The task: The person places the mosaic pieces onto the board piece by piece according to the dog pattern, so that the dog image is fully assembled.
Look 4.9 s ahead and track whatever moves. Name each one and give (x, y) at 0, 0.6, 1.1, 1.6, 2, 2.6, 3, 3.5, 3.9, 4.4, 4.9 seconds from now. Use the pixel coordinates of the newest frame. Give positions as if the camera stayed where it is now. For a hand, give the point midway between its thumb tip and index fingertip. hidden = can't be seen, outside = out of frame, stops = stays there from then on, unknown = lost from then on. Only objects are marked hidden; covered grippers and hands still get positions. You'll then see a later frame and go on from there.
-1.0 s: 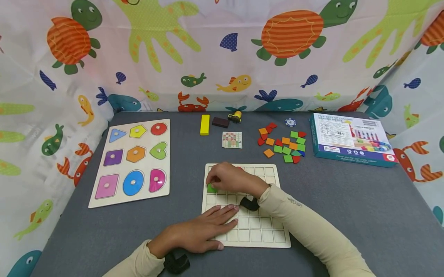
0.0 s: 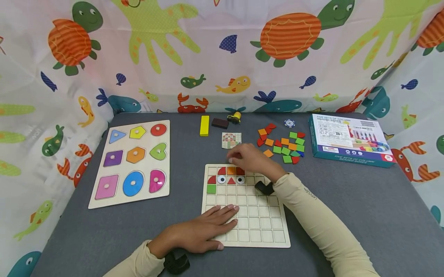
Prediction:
red quarter-circle tile: (259, 142) (259, 142) (259, 143) (253, 142) (242, 151) (218, 183) (210, 198) stops
right hand: (231, 159) (263, 142) (261, 141) (254, 143) (243, 149) (220, 179) (213, 193) (211, 198) (211, 194) (233, 166) (262, 138)

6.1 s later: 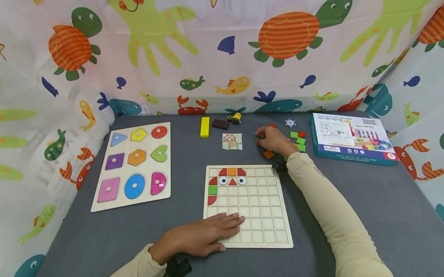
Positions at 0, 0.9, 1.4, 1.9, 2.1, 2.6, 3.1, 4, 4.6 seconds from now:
red quarter-circle tile: (262, 136) (244, 150) (232, 175) (224, 187) stops
right hand: (259, 139) (246, 151) (232, 174) (225, 186) (224, 188) (223, 185) (245, 150) (268, 128) (267, 136)

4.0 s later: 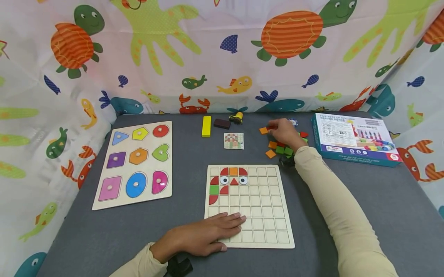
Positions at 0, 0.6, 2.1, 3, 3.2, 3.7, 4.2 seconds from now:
red quarter-circle tile: (270, 129) (270, 132) (224, 199) stops
right hand: (269, 128) (268, 136) (224, 197) (244, 174) (257, 162) (272, 154) (271, 157)

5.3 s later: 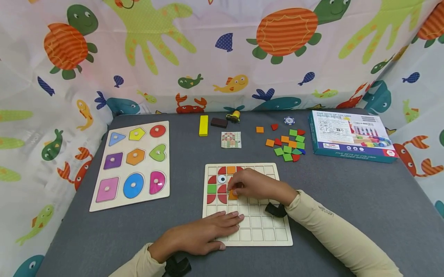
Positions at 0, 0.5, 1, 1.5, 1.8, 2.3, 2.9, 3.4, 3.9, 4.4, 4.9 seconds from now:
red quarter-circle tile: (278, 142) (278, 142) (278, 142) (278, 142) (278, 142) (278, 142) (263, 156) (244, 184) (242, 189) stops
right hand: (232, 192) (231, 194) (260, 154) (282, 138) (280, 138) (275, 141) (262, 155) (243, 181) (239, 186) (263, 169) (297, 155)

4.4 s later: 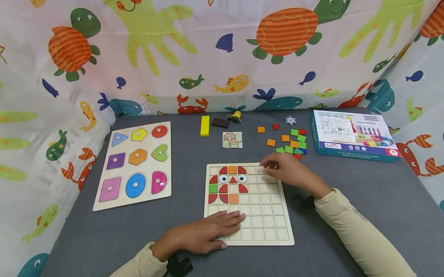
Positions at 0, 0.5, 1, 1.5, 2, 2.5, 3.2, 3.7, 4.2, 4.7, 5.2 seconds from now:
red quarter-circle tile: (298, 156) (298, 156) (295, 159) (288, 164) (263, 179) (243, 197) (243, 193) stops
green square tile: (288, 157) (288, 157) (288, 157) (288, 157) (288, 157) (288, 157) (288, 157) (288, 157) (286, 158) (284, 160) (271, 165)
right hand: (264, 169) (298, 154) (295, 159) (290, 163) (263, 177) (244, 194) (251, 184) (286, 156) (289, 156) (284, 160) (270, 164)

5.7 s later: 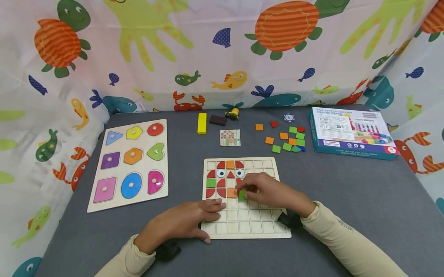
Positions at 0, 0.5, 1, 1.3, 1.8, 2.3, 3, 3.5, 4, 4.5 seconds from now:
green square tile: (243, 195) (232, 203) stops
green square tile: (276, 149) (276, 149) (276, 149) (276, 149) (282, 155) (270, 172) (232, 215) stops
green square tile: (287, 147) (287, 147) (287, 147) (287, 147) (287, 147) (287, 147) (287, 147) (287, 147) (290, 155) (292, 160)
right hand: (241, 192) (232, 202) (255, 165) (274, 149) (279, 155) (269, 170) (231, 211) (232, 207) (272, 158) (290, 157)

